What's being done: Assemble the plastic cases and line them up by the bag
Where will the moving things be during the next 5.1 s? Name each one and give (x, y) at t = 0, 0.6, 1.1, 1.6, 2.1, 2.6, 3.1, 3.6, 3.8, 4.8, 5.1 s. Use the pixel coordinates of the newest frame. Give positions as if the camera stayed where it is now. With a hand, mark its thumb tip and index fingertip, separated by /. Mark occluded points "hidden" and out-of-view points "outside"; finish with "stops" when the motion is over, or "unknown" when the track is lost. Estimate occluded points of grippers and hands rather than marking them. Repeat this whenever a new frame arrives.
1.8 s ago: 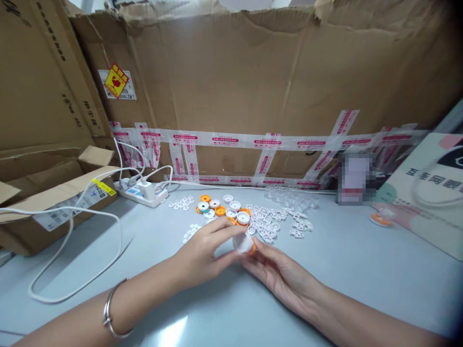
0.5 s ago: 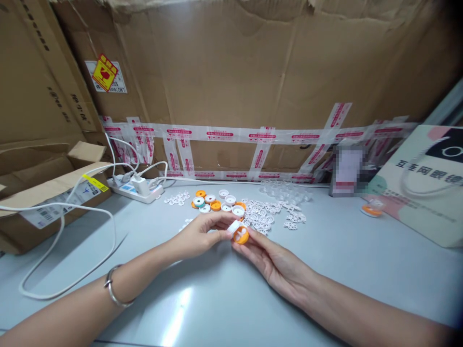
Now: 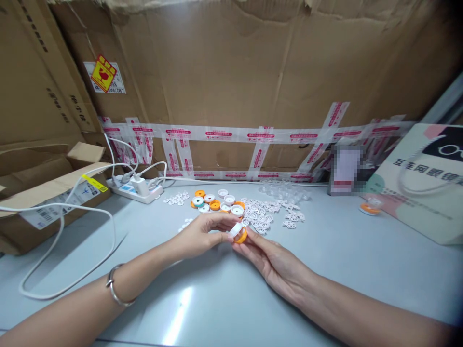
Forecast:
orange round cap: (242, 236) (244, 237) (243, 239) (240, 239) (239, 240) hidden hidden hidden hidden (233, 231) (229, 236)
white round inner lid: (237, 230) (239, 233) (238, 234) (236, 235) (235, 238) (228, 246) (224, 246) (226, 245) (228, 240) (230, 235) (227, 243)
left hand: (236, 239)/(243, 224) (238, 242)/(245, 226) (236, 244)/(242, 229) (235, 245)/(239, 230) (236, 248)/(239, 233) (234, 255)/(243, 245) (229, 240)/(231, 241) (233, 240)/(229, 244) (233, 233)/(230, 243) (228, 240)/(236, 236) (233, 240)/(233, 239)
right hand: (245, 228)/(237, 230) (244, 229)/(238, 231) (243, 231)/(236, 233) (242, 234)/(234, 236) (242, 235)/(234, 236) (236, 240)/(228, 253) (233, 243)/(224, 248) (234, 241)/(226, 248) (236, 236)/(226, 242) (244, 248)/(232, 229) (239, 245)/(232, 236)

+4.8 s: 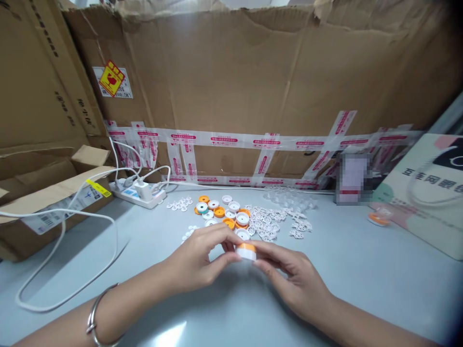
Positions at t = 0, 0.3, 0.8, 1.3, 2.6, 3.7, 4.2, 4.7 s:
orange round cap: (247, 247) (242, 252) (235, 277) (237, 281) stops
white round inner lid: (246, 254) (242, 262) (234, 277) (238, 284) stops
white lens holder stem: hidden hidden hidden hidden (249, 260) (251, 255) (247, 249) (248, 248)
left hand: (240, 255)/(247, 250) (244, 255)/(243, 252) (237, 259)/(235, 263) (234, 249)/(235, 254) (242, 265)/(259, 260) (248, 260)/(256, 252) (245, 254)/(249, 247) (247, 255)/(247, 249)
right hand: (256, 263)/(242, 241) (250, 259)/(241, 249) (242, 260)/(241, 258) (296, 227)/(293, 225) (258, 242)/(256, 247) (248, 252)/(242, 249) (247, 252)/(242, 244) (247, 252)/(244, 248)

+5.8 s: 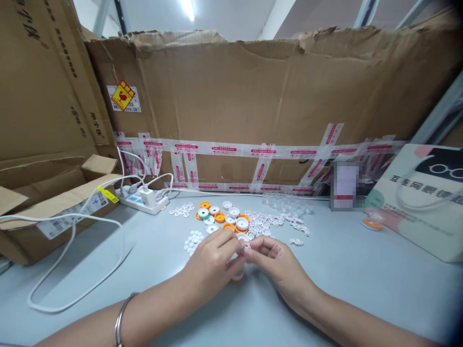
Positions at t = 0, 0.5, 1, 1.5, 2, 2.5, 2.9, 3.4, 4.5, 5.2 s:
white lens holder stem: (246, 247) (248, 245) (286, 221) (271, 232) (252, 247) (247, 250) (241, 243) (250, 248) (245, 242) (246, 245)
small white lens basket: hidden hidden hidden hidden hidden hidden (267, 225) (252, 235) (247, 242) (248, 245)
left hand: (243, 253)/(246, 253) (246, 255)/(251, 247) (242, 250)/(247, 240) (240, 248)/(248, 245) (249, 263)/(254, 234) (246, 259)/(256, 234) (240, 255)/(244, 223) (245, 259)/(255, 240) (243, 253)/(251, 234) (244, 254)/(251, 237)
right hand: (243, 250)/(248, 251) (246, 246)/(248, 242) (285, 208)/(281, 208) (272, 224)/(267, 225) (251, 238)/(243, 238) (259, 225)/(254, 230) (265, 224)/(268, 227) (251, 235)/(262, 238) (251, 239)/(247, 232) (250, 240)/(247, 241)

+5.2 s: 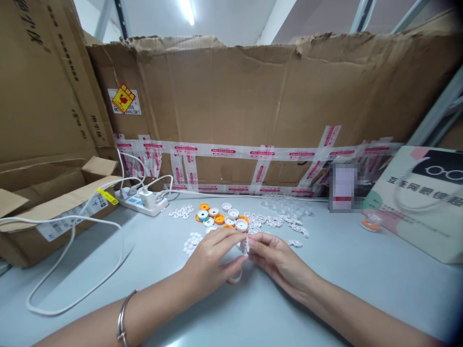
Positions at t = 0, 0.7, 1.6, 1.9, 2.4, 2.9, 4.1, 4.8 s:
white round inner lid: (234, 276) hidden (233, 266) (232, 267) (232, 268) (231, 269) (234, 251) (241, 251)
white lens holder stem: (245, 247) (247, 250) (235, 258) (234, 261) (231, 264) (232, 263) (236, 243) (245, 238)
small white lens basket: (247, 247) hidden (237, 257) (235, 260) (233, 263) (233, 262) (238, 242) (246, 237)
clear plastic cup: hidden hidden hidden hidden hidden hidden (252, 227) (246, 236)
left hand: (243, 256)/(250, 239) (242, 259)/(252, 245) (237, 278)/(232, 261) (236, 278)/(231, 263) (238, 279)/(231, 266) (233, 279)/(235, 268) (239, 262)/(236, 257) (246, 260)/(239, 235)
right hand: (249, 241)/(246, 242) (242, 250)/(243, 248) (235, 260)/(232, 255) (234, 263)/(232, 264) (236, 266)/(234, 265) (289, 205)/(285, 203) (253, 232)/(253, 216) (249, 246)/(242, 225)

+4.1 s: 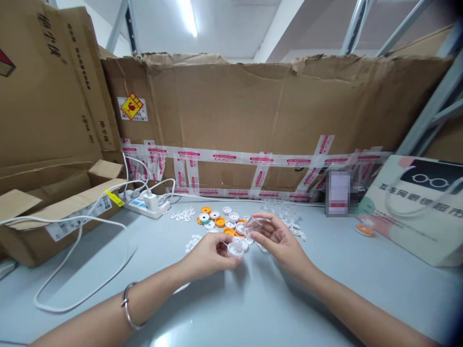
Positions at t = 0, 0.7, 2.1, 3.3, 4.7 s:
orange round cap: hidden hidden (238, 240) (242, 245) (243, 249)
white round inner lid: (236, 250) (242, 249) (242, 238) (245, 244) (247, 249)
white lens holder stem: (237, 244) (246, 238) (249, 233) (253, 244) (256, 249)
small white lens basket: (239, 243) (247, 237) (251, 233) hidden (257, 249)
clear plastic cup: (252, 227) (247, 235) (251, 232) (255, 244) (257, 249)
left hand: (240, 261)/(237, 257) (248, 258)/(240, 235) (243, 242)/(242, 232) (243, 253)/(249, 236) (245, 258)/(247, 251)
right hand: (253, 232)/(253, 217) (250, 244)/(244, 226) (253, 235)/(253, 225) (246, 246)/(241, 240) (246, 255)/(243, 249)

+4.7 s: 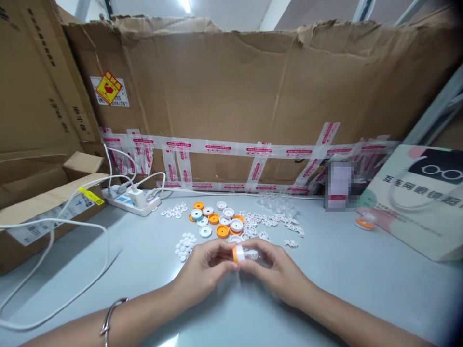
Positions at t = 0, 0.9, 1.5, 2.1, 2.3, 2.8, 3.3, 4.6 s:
orange round cap: (236, 254) (219, 234) (210, 226) (217, 232) (217, 231) (218, 234) (220, 235) (219, 230)
white round inner lid: (240, 254) (223, 230) (213, 222) (220, 227) stops
white lens holder stem: (250, 254) (233, 222) (222, 214) (227, 218) (228, 218) (231, 221) (229, 219) (224, 223)
small white lens basket: (252, 254) (234, 221) (223, 214) (229, 217) (230, 217) (233, 221) (230, 219) (226, 222)
clear plastic cup: (252, 254) (234, 221) (222, 213) (227, 217) (228, 218) (232, 220) (229, 219) (224, 223)
left hand: (238, 264)/(240, 256) (228, 245)/(221, 233) (214, 232)/(210, 225) (219, 230)/(219, 228) (221, 231)/(218, 228) (219, 229)/(219, 228) (218, 227)/(228, 227) (223, 240)/(227, 222)
right hand: (239, 262)/(236, 253) (228, 236)/(224, 229) (212, 224)/(212, 223) (221, 233)/(221, 231) (222, 235)/(223, 230) (222, 236)/(225, 230) (225, 233)/(220, 229) (222, 236)/(228, 227)

